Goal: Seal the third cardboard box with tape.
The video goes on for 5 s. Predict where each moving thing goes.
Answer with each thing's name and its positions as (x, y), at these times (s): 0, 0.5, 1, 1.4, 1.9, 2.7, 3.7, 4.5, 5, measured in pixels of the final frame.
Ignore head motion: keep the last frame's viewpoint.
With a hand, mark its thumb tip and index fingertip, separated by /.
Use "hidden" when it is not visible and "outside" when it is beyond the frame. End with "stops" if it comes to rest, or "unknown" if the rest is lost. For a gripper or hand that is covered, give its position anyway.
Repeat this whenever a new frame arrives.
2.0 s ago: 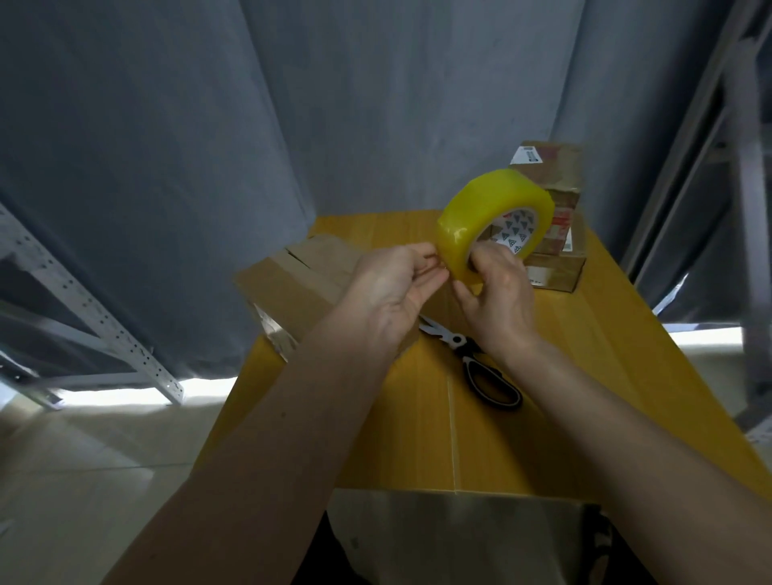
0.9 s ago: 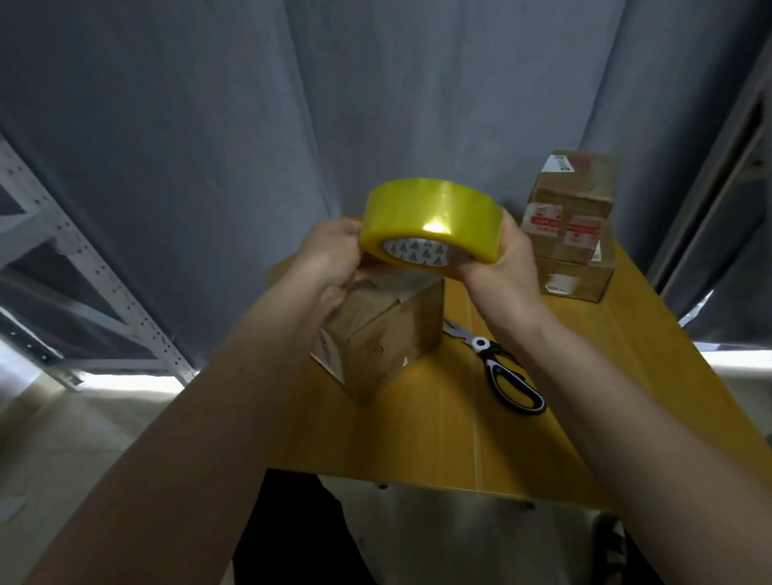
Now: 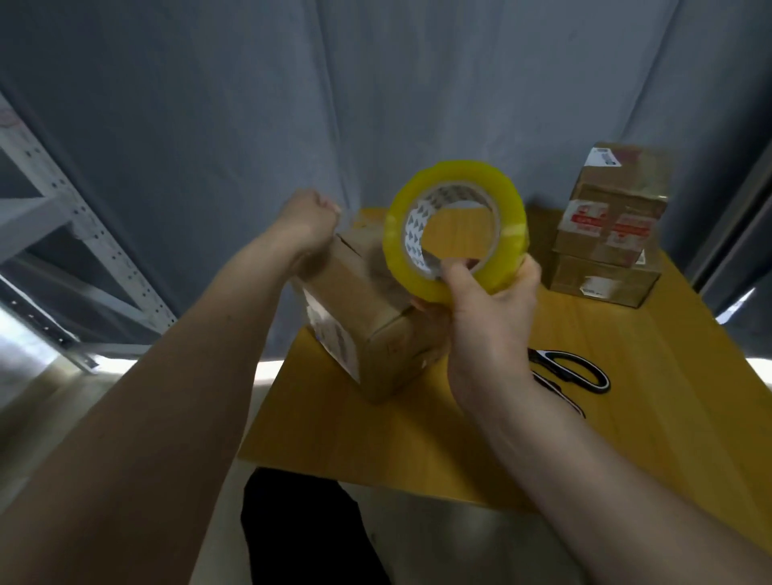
yellow packing tape roll: (456, 232) (471, 210) (463, 204) (441, 202) (432, 217) (436, 219) (526, 213) (541, 273) (541, 267)
brown cardboard box with white barcode label: (372, 316) (402, 310) (422, 313) (422, 313) (422, 313) (422, 313) (429, 309) (431, 305) (419, 301)
left hand: (328, 210)/(335, 219) (344, 261)/(350, 275) (325, 254)/(335, 270) (311, 255)/(319, 268) (319, 274)/(320, 286) (322, 294)/(313, 285) (437, 291)/(366, 218) (438, 288)/(379, 228) (538, 315)/(508, 242)
right hand: (441, 262)/(477, 244) (482, 232)/(504, 192) (479, 202)/(496, 175) (459, 192)/(464, 186) (452, 206)/(458, 197) (458, 214)/(466, 202) (539, 194)/(552, 187) (565, 268)/(560, 241) (562, 268)/(562, 231)

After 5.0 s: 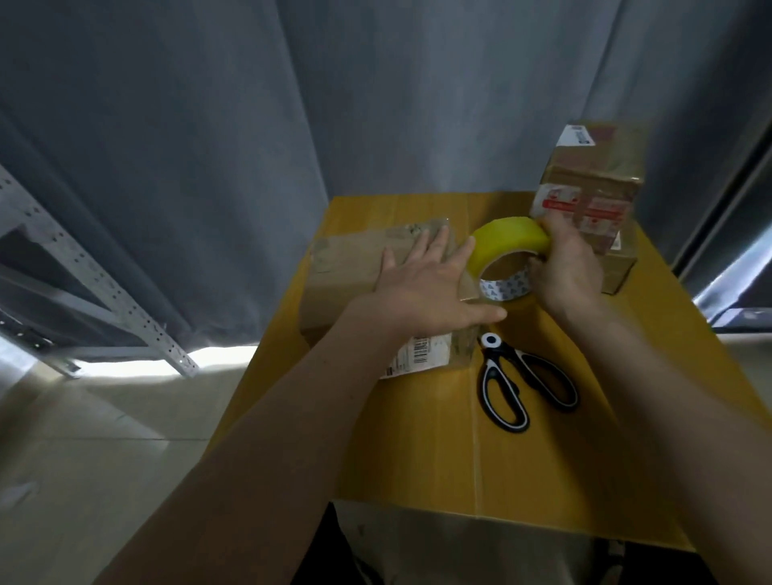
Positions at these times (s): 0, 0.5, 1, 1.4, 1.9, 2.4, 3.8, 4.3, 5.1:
yellow packing tape roll: (508, 259) (509, 266) (512, 271) (521, 274) stops
black-handled scissors: (508, 365) (508, 365) (508, 365) (501, 364) (513, 375) (543, 360) (505, 331) (504, 344) (504, 406)
left hand: (504, 311)/(474, 233) (495, 311)/(471, 237) (486, 308)/(474, 258) (482, 305)/(486, 256) (484, 306)/(484, 254) (460, 258)/(460, 210) (469, 264)/(487, 249) (473, 268)/(491, 249) (433, 233)/(415, 192)
right hand: (533, 258)/(532, 218) (522, 271)/(531, 253) (523, 271)/(534, 251) (500, 362)/(524, 348) (529, 406)/(534, 372) (571, 355)/(502, 367) (489, 276)/(469, 332) (480, 292)/(463, 342) (464, 216)/(470, 197)

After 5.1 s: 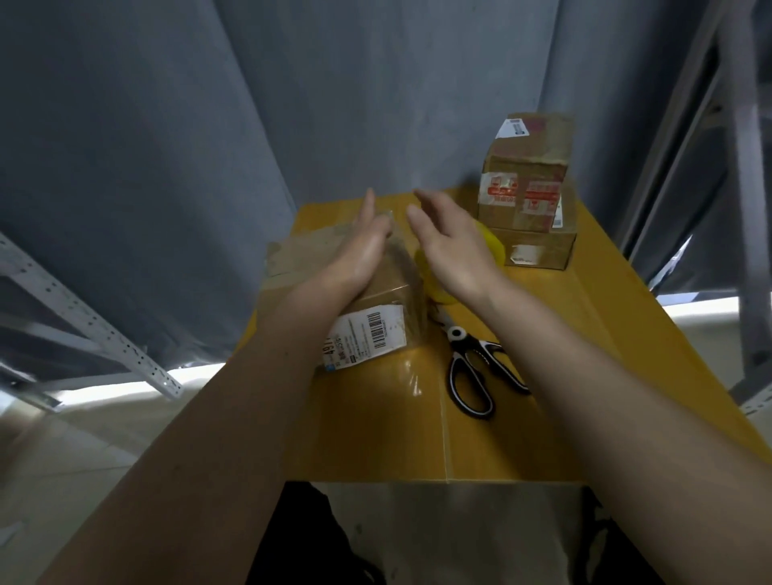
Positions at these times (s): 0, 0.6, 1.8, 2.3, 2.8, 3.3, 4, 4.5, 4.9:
brown cardboard box with white barcode label: (341, 296) (321, 300) (286, 258) (306, 276) (312, 276) (306, 279) (313, 280) (318, 275) (326, 273)
left hand: (384, 225)/(367, 190) (336, 218)/(306, 190) (304, 275)/(309, 196) (335, 280)/(279, 228) (331, 276)/(278, 229) (334, 277)/(282, 232) (297, 248)/(301, 260) (278, 241)/(307, 235) (272, 246)/(297, 240)
right hand: (406, 206)/(413, 190) (373, 258)/(369, 277) (388, 237)/(390, 220) (293, 233)/(308, 221) (299, 253)/(296, 236) (315, 254)/(312, 253) (280, 239)/(270, 226) (309, 258)/(301, 249) (311, 231)/(304, 252)

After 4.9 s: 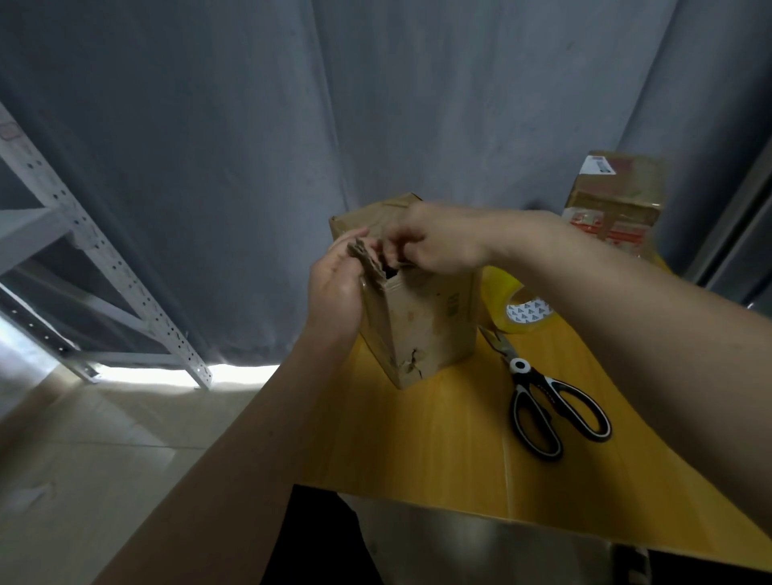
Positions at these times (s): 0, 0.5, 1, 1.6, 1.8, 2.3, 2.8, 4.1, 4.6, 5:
brown cardboard box with white barcode label: (410, 289) (417, 290) (425, 291) (429, 293) (428, 293) (437, 291) (431, 293) (426, 296) stops
left hand: (361, 257)/(384, 253) (364, 255)/(390, 250) (374, 249)/(390, 255) (404, 250)/(403, 221) (411, 252)/(385, 221) (415, 271)/(409, 251) (412, 271)/(406, 277) (408, 269)/(404, 271) (409, 268)/(404, 272) (402, 273)/(399, 284)
right hand: (403, 248)/(393, 267) (404, 279)/(393, 277) (399, 276)/(398, 258) (409, 258)/(407, 248) (413, 255)/(420, 244) (452, 218)/(455, 214) (401, 272)/(410, 236) (386, 252)/(386, 247) (399, 225)/(398, 226) (405, 241)/(401, 229)

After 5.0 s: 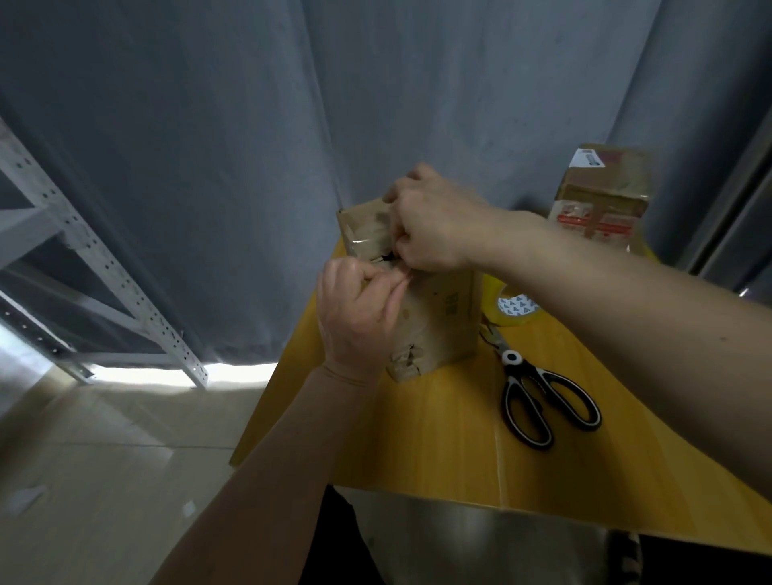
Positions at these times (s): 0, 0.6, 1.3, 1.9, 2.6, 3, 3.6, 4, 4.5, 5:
yellow packing tape roll: (513, 298) (513, 298) (535, 279) (550, 277) (621, 284) (648, 301) (649, 281) (656, 251) (599, 195) (561, 215)
brown cardboard box with white barcode label: (413, 287) (416, 284) (425, 278) stops
left hand: (392, 267)/(390, 278) (400, 265)/(400, 259) (405, 265)/(412, 250) (497, 360)/(512, 341) (520, 330)/(520, 315) (527, 331)/(533, 325) (469, 283)/(503, 282) (488, 247)/(513, 251) (364, 222)/(382, 246) (374, 229)/(366, 248)
right hand: (395, 235)/(392, 223) (399, 248)/(408, 245) (541, 266)/(543, 248) (576, 234)/(526, 248) (593, 264)/(546, 261) (579, 292)/(557, 319) (531, 318)/(526, 334) (558, 251)/(561, 224) (577, 193)/(582, 192) (532, 212)/(533, 199)

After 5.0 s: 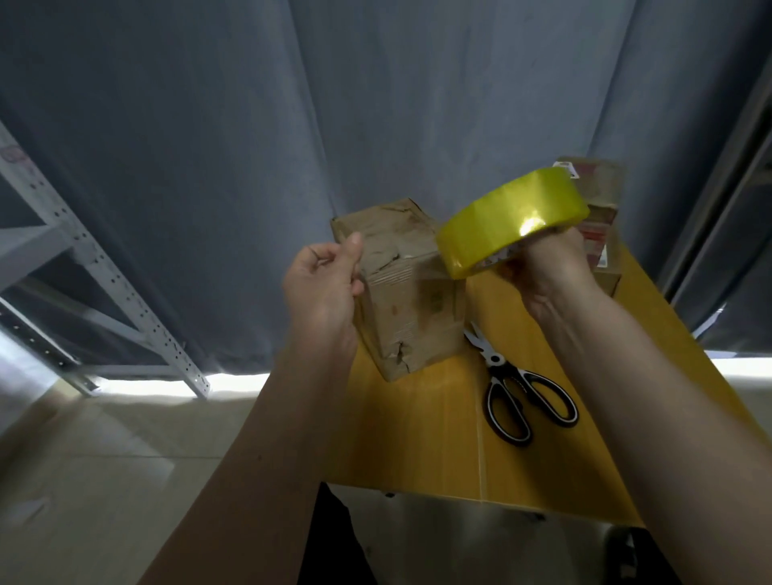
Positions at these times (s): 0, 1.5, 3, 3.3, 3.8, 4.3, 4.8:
yellow packing tape roll: (511, 222) (451, 182) (437, 190) (440, 189) (434, 189) (521, 208) (529, 208)
brown cardboard box with white barcode label: (404, 287) (404, 287) (397, 283) (399, 284) (400, 278) (407, 273) (413, 273)
left hand: (355, 238)/(348, 255) (341, 264)/(352, 288) (415, 280)/(405, 258) (402, 280)/(379, 270) (431, 282)/(413, 260) (421, 283)/(410, 255) (436, 277)/(404, 248)
right hand: (502, 221)/(503, 209) (451, 170)/(467, 172) (450, 199)/(460, 190) (452, 196)/(463, 188) (445, 198)/(459, 185) (525, 205)/(537, 190) (536, 212)/(547, 192)

